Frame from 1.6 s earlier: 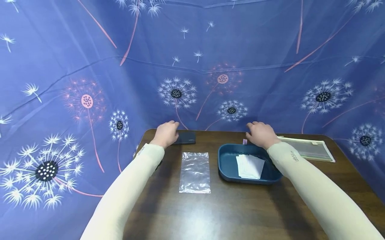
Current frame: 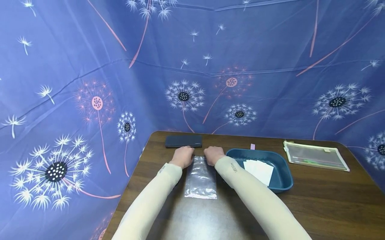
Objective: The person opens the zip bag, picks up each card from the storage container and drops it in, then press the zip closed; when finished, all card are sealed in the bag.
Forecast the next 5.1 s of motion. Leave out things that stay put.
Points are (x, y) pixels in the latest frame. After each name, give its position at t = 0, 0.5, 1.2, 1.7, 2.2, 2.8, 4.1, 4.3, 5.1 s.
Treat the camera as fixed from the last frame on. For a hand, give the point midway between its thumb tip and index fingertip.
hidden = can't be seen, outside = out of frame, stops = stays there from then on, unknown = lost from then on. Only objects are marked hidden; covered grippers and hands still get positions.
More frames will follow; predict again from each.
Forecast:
clear plastic zip bag: (201, 177) (201, 177) (201, 175) (202, 168) (204, 160) (203, 158) (208, 163) stops
left hand: (195, 158) (196, 160) (195, 157) (197, 148) (199, 143) (200, 142) (208, 154) (214, 159) (212, 160)
right hand: (213, 159) (212, 160) (215, 156) (217, 152) (219, 147) (218, 152) (222, 167) (222, 167) (218, 167)

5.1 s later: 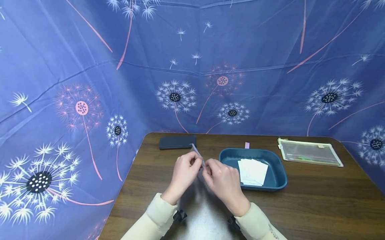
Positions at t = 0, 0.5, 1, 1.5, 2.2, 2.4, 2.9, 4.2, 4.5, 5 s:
left hand: (204, 162) (207, 162) (207, 164) (201, 167) (192, 169) (194, 168) (199, 156) (195, 154) (196, 156) (203, 159)
right hand: (211, 169) (208, 166) (211, 165) (218, 165) (226, 163) (221, 165) (216, 166) (222, 170) (223, 169) (221, 165)

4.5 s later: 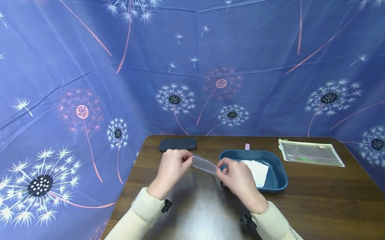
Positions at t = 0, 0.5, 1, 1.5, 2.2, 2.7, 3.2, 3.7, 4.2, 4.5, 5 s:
clear plastic zip bag: (204, 169) (206, 167) (209, 164) stops
white card: (260, 173) (260, 173) (260, 173) (260, 173) (260, 173) (260, 173) (260, 173) (259, 174) (259, 175) (257, 173) (254, 168)
left hand: (195, 158) (203, 160) (207, 158) (207, 156) (204, 154) (205, 154) (206, 154) (206, 155) (206, 155) (205, 155) (203, 154)
right hand: (222, 171) (220, 167) (223, 162) (222, 161) (236, 156) (255, 150) (265, 160) (262, 169) (263, 169) (264, 167) (263, 162)

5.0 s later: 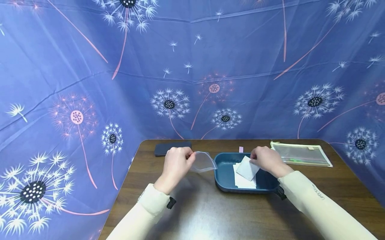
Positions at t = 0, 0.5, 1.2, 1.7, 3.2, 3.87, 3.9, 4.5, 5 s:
white card: (247, 169) (246, 163) (218, 152) (210, 161) hidden hidden hidden hidden hidden
right hand: (256, 163) (255, 160) (233, 152) (221, 160) (213, 161) (243, 154) (244, 154) (249, 172) (248, 174)

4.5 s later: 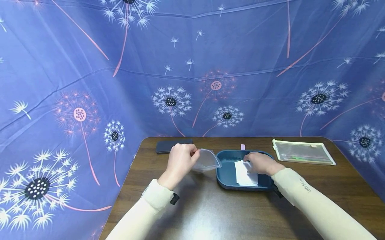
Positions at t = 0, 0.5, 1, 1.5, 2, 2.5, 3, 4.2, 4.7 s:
white card: (250, 175) (249, 174) (248, 174) (248, 175) (246, 175) (234, 156) (219, 150) (205, 159) hidden
right hand: (251, 170) (249, 171) (248, 173) (251, 169) (250, 169) (244, 151) (235, 148) (212, 162) (209, 165)

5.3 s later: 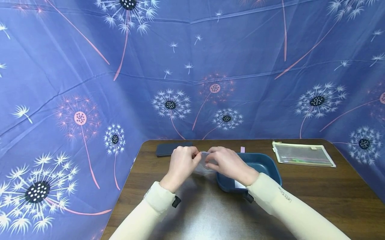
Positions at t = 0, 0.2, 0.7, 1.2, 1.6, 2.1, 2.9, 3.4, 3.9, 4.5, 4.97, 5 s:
white card: (246, 178) (246, 178) (246, 178) (246, 178) (246, 178) (246, 177) (246, 177) (244, 169) (231, 145) (213, 156) (207, 162) (207, 163)
right hand: (210, 167) (212, 163) (229, 152) (245, 164) (248, 176) (248, 177) (251, 172) (251, 165) (244, 146) (227, 157) (218, 163) (218, 164)

